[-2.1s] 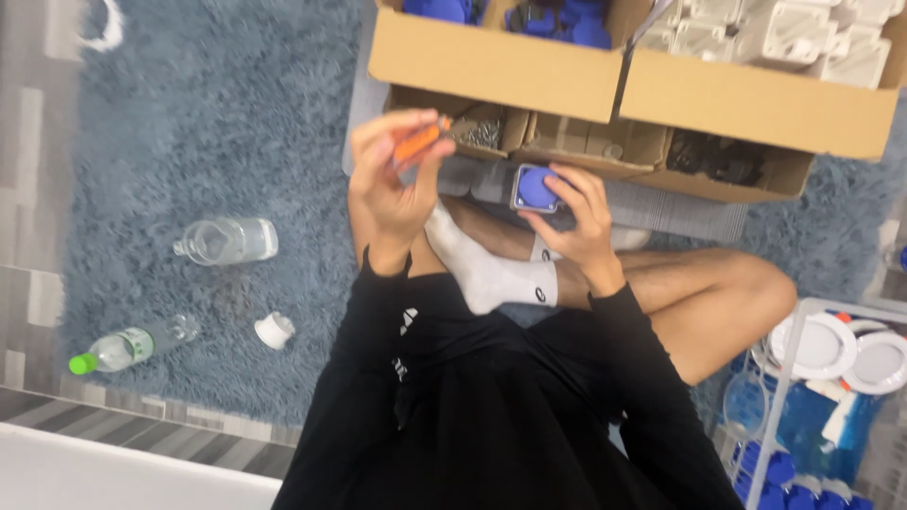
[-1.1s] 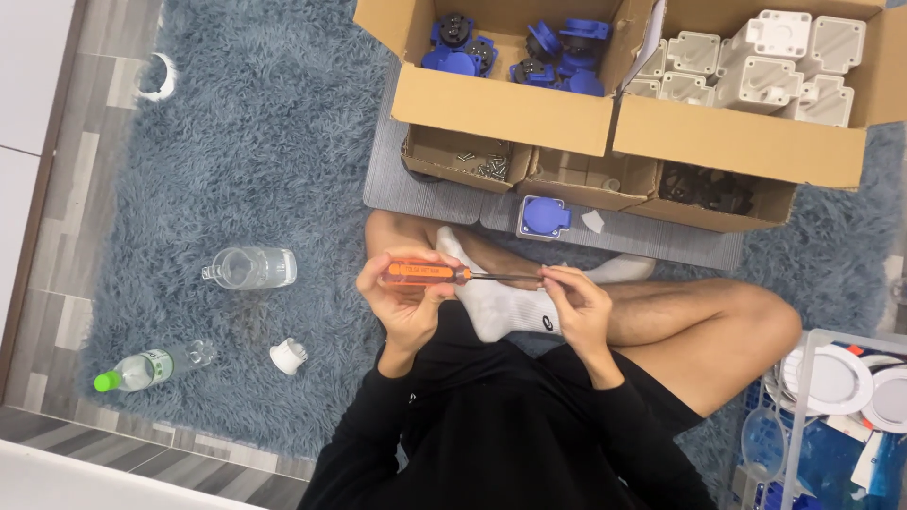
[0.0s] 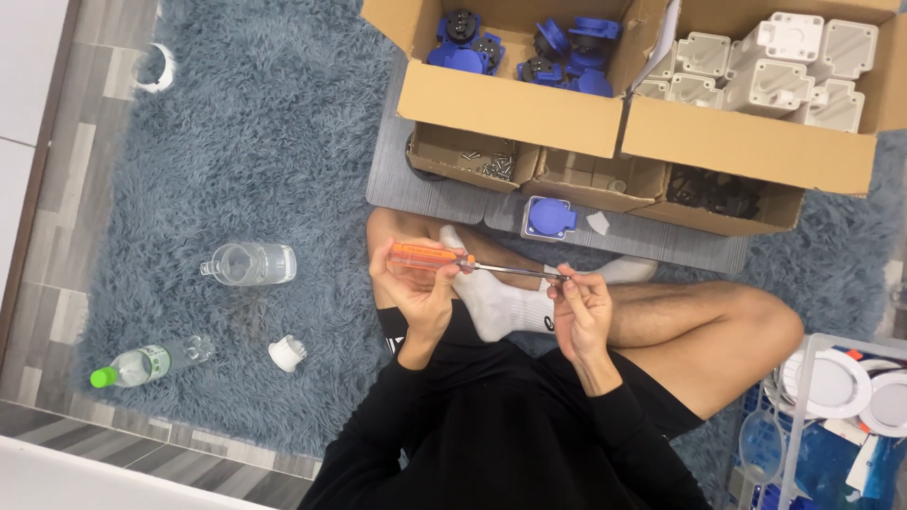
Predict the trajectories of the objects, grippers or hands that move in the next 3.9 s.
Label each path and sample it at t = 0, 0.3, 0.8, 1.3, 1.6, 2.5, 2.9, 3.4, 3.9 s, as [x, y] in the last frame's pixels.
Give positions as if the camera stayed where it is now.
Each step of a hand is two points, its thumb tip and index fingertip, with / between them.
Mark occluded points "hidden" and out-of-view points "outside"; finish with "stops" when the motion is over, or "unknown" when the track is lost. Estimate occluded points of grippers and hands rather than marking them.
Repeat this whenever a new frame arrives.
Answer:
orange-handled screwdriver: [453, 261] [451, 264] [400, 236] [423, 212] [456, 202] [547, 160] [549, 166] stops
small metal screw: [561, 278] [555, 272] [512, 227] [503, 216] hidden hidden hidden hidden hidden
left hand: [458, 263]/[387, 232] [455, 269]/[381, 243] [407, 242]/[313, 220] [438, 224]/[351, 192] [487, 224]/[423, 174] [564, 177]/[572, 135] [580, 184]/[581, 132] [565, 189]/[571, 135] [564, 187]/[570, 138]
right hand: [569, 281]/[575, 277] [566, 276]/[572, 273] [516, 235]/[524, 226] [522, 235]/[531, 243] [524, 241]/[539, 254] [527, 238]/[542, 251] stops

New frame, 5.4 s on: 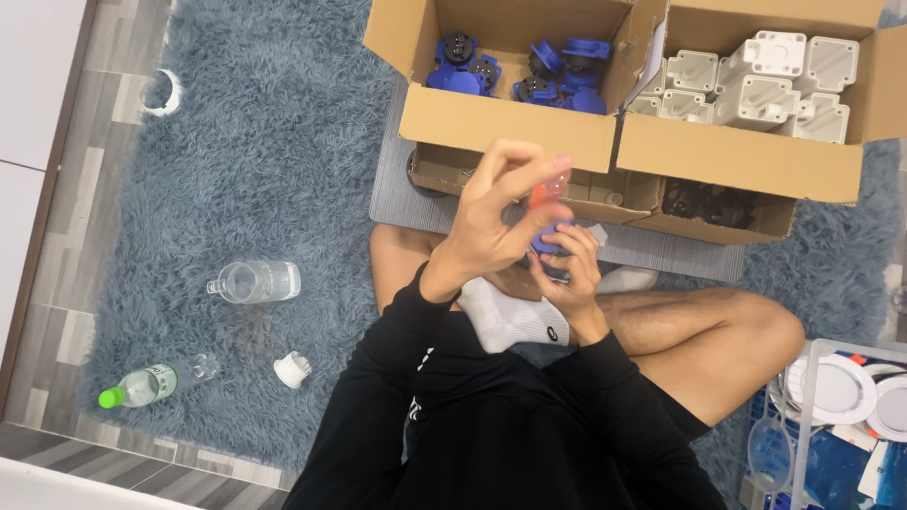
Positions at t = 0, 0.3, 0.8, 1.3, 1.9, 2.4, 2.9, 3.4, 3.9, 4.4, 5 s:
left hand: [561, 208]/[566, 154] [562, 213]/[574, 153] [558, 214]/[556, 152] [557, 211]/[553, 156] [532, 200]/[554, 154] [526, 198]/[548, 154] [549, 212]/[557, 159] [557, 207]/[550, 154] [554, 203]/[549, 152] [550, 199]/[551, 150] [542, 198]/[558, 151]

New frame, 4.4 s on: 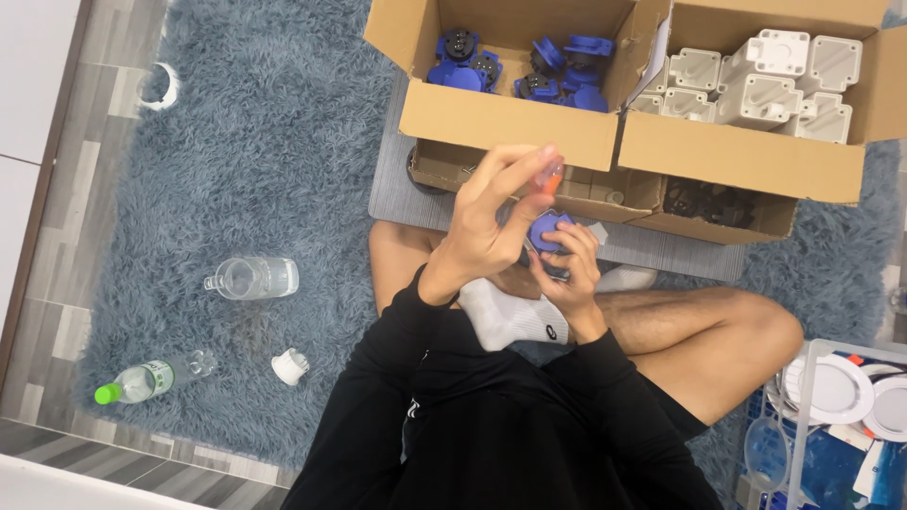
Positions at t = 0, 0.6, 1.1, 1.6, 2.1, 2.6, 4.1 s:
orange-handled screwdriver: [547, 181] [546, 184] [543, 191] [545, 199] [542, 195] [545, 193] [508, 236]
left hand: [552, 197]/[554, 148] [545, 196]/[561, 149] [538, 199]/[558, 154] [545, 205]/[560, 164] [550, 212]/[557, 162] [531, 199]/[560, 158] [533, 251]/[510, 188]

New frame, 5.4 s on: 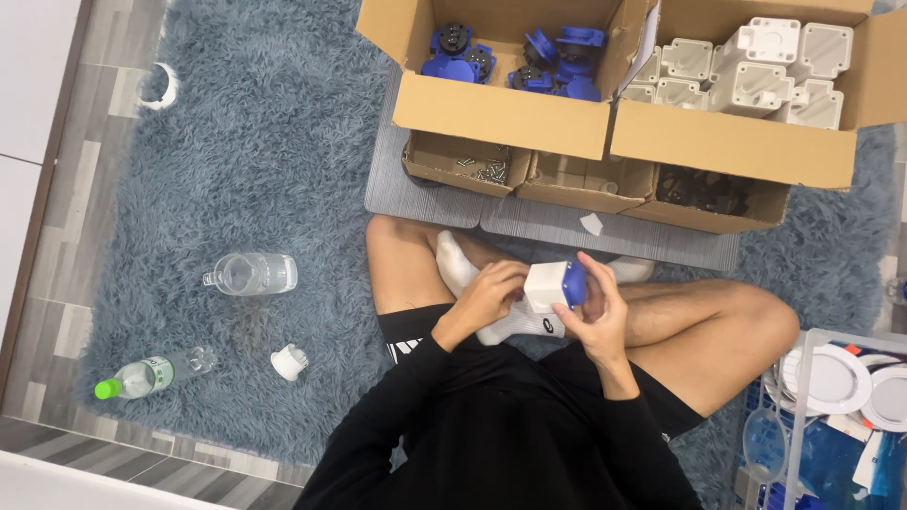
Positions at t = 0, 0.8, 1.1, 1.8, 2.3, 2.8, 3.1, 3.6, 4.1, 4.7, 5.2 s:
white socket box with blue lid: [554, 286] [540, 309] [533, 310] [536, 309] [537, 310] [537, 310] [535, 308] [538, 307] [536, 302] [541, 305] [534, 309]
left hand: [515, 289]/[523, 294] [512, 324]/[516, 274] [527, 323]/[533, 278] [531, 325]/[534, 285] [523, 301]/[532, 274] [539, 330]/[536, 285] [532, 315]/[531, 281] [540, 340]/[534, 278] [536, 323]/[534, 287] [539, 332]/[538, 284] [531, 311]/[535, 289]
right hand: [547, 304]/[578, 256] [535, 337]/[551, 287] [529, 341]/[546, 283] [538, 332]/[544, 282] [534, 324]/[540, 291] [555, 305]/[545, 285] [537, 324]/[544, 287] [545, 312]/[546, 286] [551, 304]/[549, 274] [551, 304]/[542, 277] [532, 333]/[538, 292]

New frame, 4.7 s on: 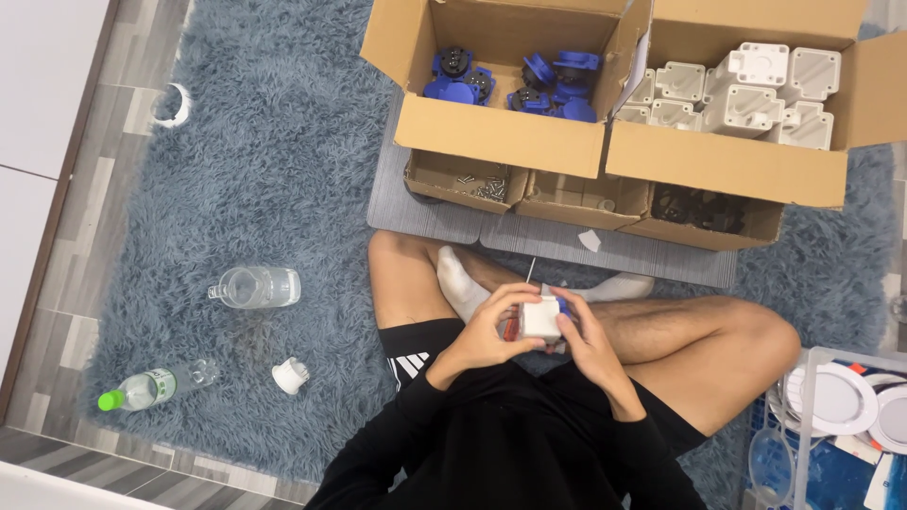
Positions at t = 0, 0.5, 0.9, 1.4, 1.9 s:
left hand: [541, 344]/[540, 296] [533, 323]/[537, 301] [539, 349]/[533, 291] [538, 335]/[534, 298] [532, 330]/[530, 292]
right hand: [553, 317]/[544, 290] [534, 345]/[540, 304] [551, 321]/[551, 292] [546, 332]/[552, 288] [533, 340]/[543, 302]

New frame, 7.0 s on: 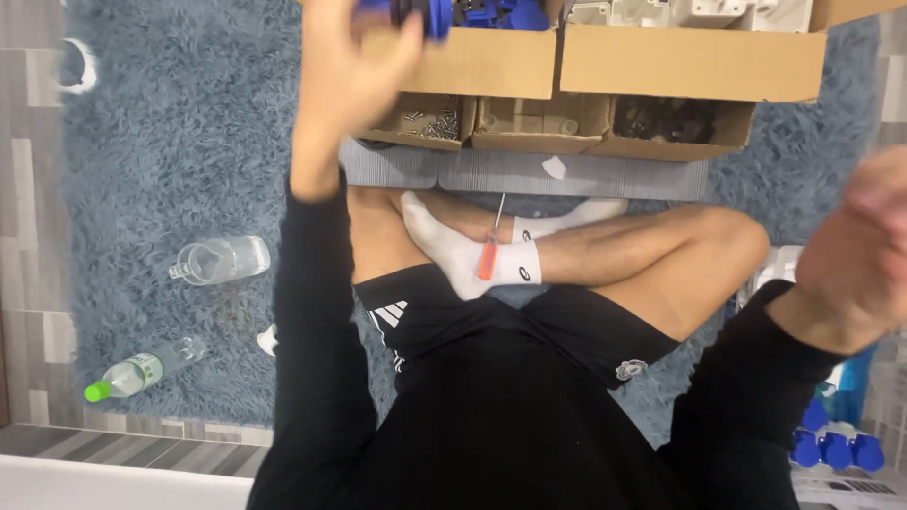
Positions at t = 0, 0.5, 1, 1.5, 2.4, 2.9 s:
blue and black socket insert: [418, 14] [494, 214] [507, 202] [519, 205] [516, 198] [516, 198]
left hand: [420, 60]/[414, 11] [495, 234]/[495, 202] [520, 221]/[519, 193] [519, 227]/[527, 196] [529, 247]/[531, 235] [512, 238]/[517, 238]
right hand: [860, 233]/[863, 219] [685, 165]/[690, 160] [651, 130]/[663, 130] [682, 148]/[667, 130] [564, 236]/[560, 227] [541, 248]/[545, 240]

